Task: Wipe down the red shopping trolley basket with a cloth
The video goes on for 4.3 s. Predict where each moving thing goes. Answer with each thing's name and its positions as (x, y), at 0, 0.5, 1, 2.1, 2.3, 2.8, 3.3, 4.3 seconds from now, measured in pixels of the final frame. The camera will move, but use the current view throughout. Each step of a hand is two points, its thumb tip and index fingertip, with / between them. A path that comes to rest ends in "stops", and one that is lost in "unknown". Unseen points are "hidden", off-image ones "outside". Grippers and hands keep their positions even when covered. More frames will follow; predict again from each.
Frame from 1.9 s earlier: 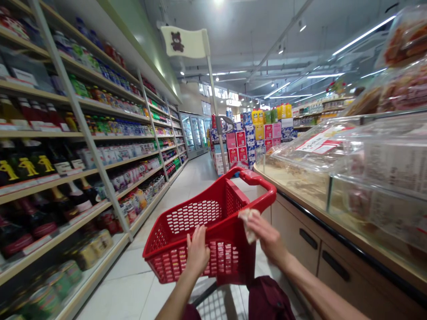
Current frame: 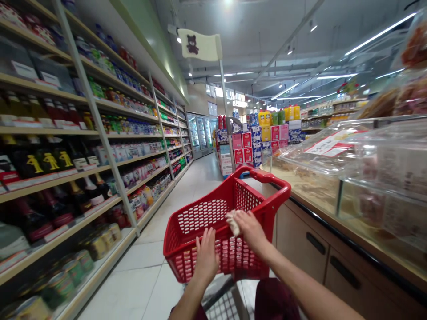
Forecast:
small whitish cloth: (233, 221) (189, 246) (197, 279) (235, 247) (232, 224) (243, 218) (241, 212) (268, 188)
left hand: (210, 258)/(215, 232) (167, 272)/(173, 247) (166, 268)/(175, 243) (205, 254)/(211, 231) (211, 251)/(216, 228) (218, 248)/(222, 225) (218, 250)/(222, 226) (219, 253)/(222, 225)
right hand: (243, 220)/(234, 214) (193, 245)/(187, 237) (195, 274)/(190, 271) (234, 252)/(228, 247) (238, 242)/(229, 235) (249, 235)/(240, 229) (250, 214)/(243, 211) (268, 196)/(261, 192)

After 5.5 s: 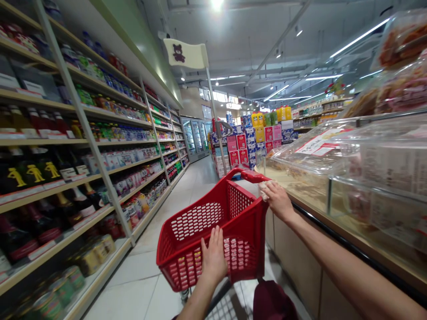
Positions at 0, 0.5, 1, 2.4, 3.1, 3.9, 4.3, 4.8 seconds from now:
small whitish cloth: (264, 189) (247, 202) (238, 212) (252, 200) (258, 222) (236, 247) (218, 259) (169, 264)
left hand: (218, 260)/(220, 231) (219, 261)/(220, 231) (217, 262)/(220, 232) (203, 268)/(205, 237) (202, 269)/(204, 237) (199, 272)/(204, 239) (184, 279)/(188, 247) (148, 297)/(156, 263)
right hand: (261, 199)/(254, 192) (250, 211)/(242, 206) (237, 217)/(231, 213) (246, 213)/(240, 208) (266, 230)/(256, 221) (240, 252)/(229, 246) (218, 266)/(208, 262) (175, 285)/(164, 281)

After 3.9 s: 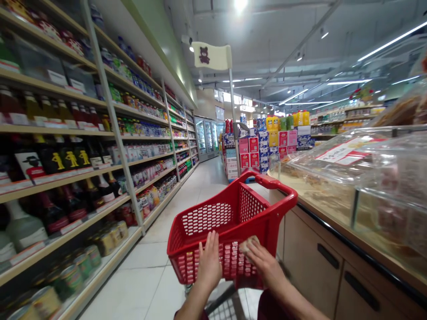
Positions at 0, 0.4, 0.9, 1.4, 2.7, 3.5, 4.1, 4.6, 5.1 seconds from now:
small whitish cloth: (249, 245) (230, 254) (183, 251) (192, 240) (242, 248) (243, 215) (272, 193) (255, 206) (254, 206)
left hand: (211, 264)/(216, 233) (196, 267)/(200, 238) (162, 278)/(170, 249) (166, 268)/(173, 240) (207, 259)/(215, 232) (208, 258)/(218, 233) stops
right hand: (252, 251)/(241, 243) (229, 261)/(220, 255) (188, 271)/(178, 266) (194, 262)/(187, 256) (243, 257)/(234, 250) (245, 217)/(238, 212) (270, 205)/(261, 197) (267, 208)/(257, 202) (264, 213)/(255, 206)

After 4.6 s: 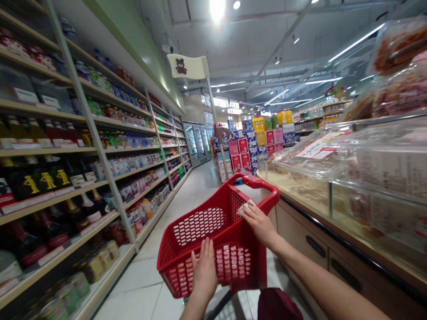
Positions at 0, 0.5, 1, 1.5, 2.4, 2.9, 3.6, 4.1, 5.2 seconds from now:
red shopping trolley: (217, 238) (218, 236) (219, 236) (220, 235) (221, 238) (222, 238) (225, 236) hidden (224, 234)
small whitish cloth: (245, 209) (244, 209) (265, 193) (263, 196) (236, 218) (251, 204) (252, 204) (257, 201) (238, 215)
left hand: (205, 272)/(211, 241) (204, 270)/(212, 241) (205, 270)/(214, 241) (209, 270)/(215, 241) (214, 270)/(218, 241) stops
right hand: (256, 210)/(246, 205) (253, 215)/(245, 209) (264, 203)/(256, 197) (258, 207)/(250, 201) (240, 222)/(231, 218) (250, 216)/(241, 211) (252, 214)/(243, 209) (257, 213)/(247, 207) (237, 225)/(229, 221)

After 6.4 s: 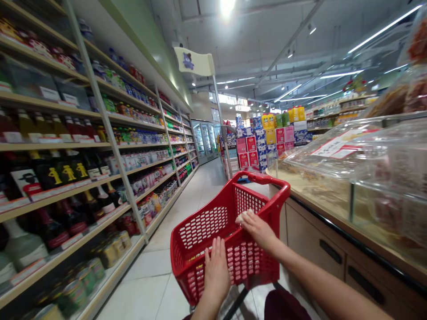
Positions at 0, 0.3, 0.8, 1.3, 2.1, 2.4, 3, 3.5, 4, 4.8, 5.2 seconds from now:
small whitish cloth: (243, 218) (266, 199) (261, 204) (269, 211) (253, 240) (247, 249) (226, 240) (195, 248) (191, 274) (225, 246) (239, 244)
left hand: (220, 270)/(222, 240) (217, 273)/(219, 242) (208, 270)/(207, 241) (208, 270)/(207, 240) (212, 270)/(216, 240) (212, 272)/(215, 240) (200, 275)/(201, 245) (176, 284)/(183, 255) (172, 284)/(180, 254) (194, 272)/(201, 246) (207, 265)/(212, 241)
right hand: (251, 223)/(241, 218) (271, 207)/(261, 201) (270, 209)/(260, 202) (277, 229)/(268, 220) (257, 247)/(246, 241) (251, 255)/(241, 250) (234, 256)/(223, 250) (202, 274)/(193, 268) (192, 291)/(185, 285) (232, 260)/(220, 256) (244, 255)/(234, 250)

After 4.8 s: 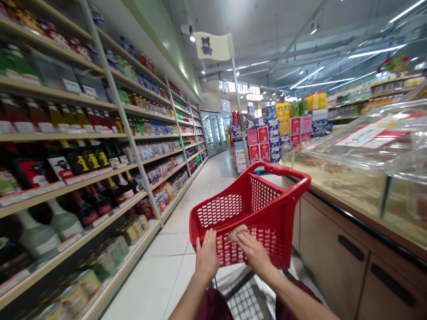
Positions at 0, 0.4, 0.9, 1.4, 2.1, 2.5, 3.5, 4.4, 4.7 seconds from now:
red shopping trolley: (246, 219) (246, 219) (246, 219) (245, 219) (243, 219) (244, 219) (240, 210) (239, 202) (245, 201)
small whitish cloth: (238, 234) (252, 233) (266, 240) (276, 204) (276, 194) (268, 199) (256, 195) (253, 211) (261, 216)
left hand: (208, 254)/(214, 231) (221, 250)/(225, 228) (230, 246)/(232, 225) (233, 247)/(236, 224) (233, 248)/(236, 225) (234, 248)/(237, 225) (221, 246)/(219, 224) (225, 235)/(227, 221) (233, 235)/(236, 221)
right hand: (245, 247)/(233, 243) (257, 243)/(247, 238) (270, 243)/(259, 237) (288, 220)/(276, 214) (286, 200)/(273, 196) (279, 200)/(267, 198) (256, 203)/(247, 198) (257, 218)/(249, 215) (260, 226)/(251, 220)

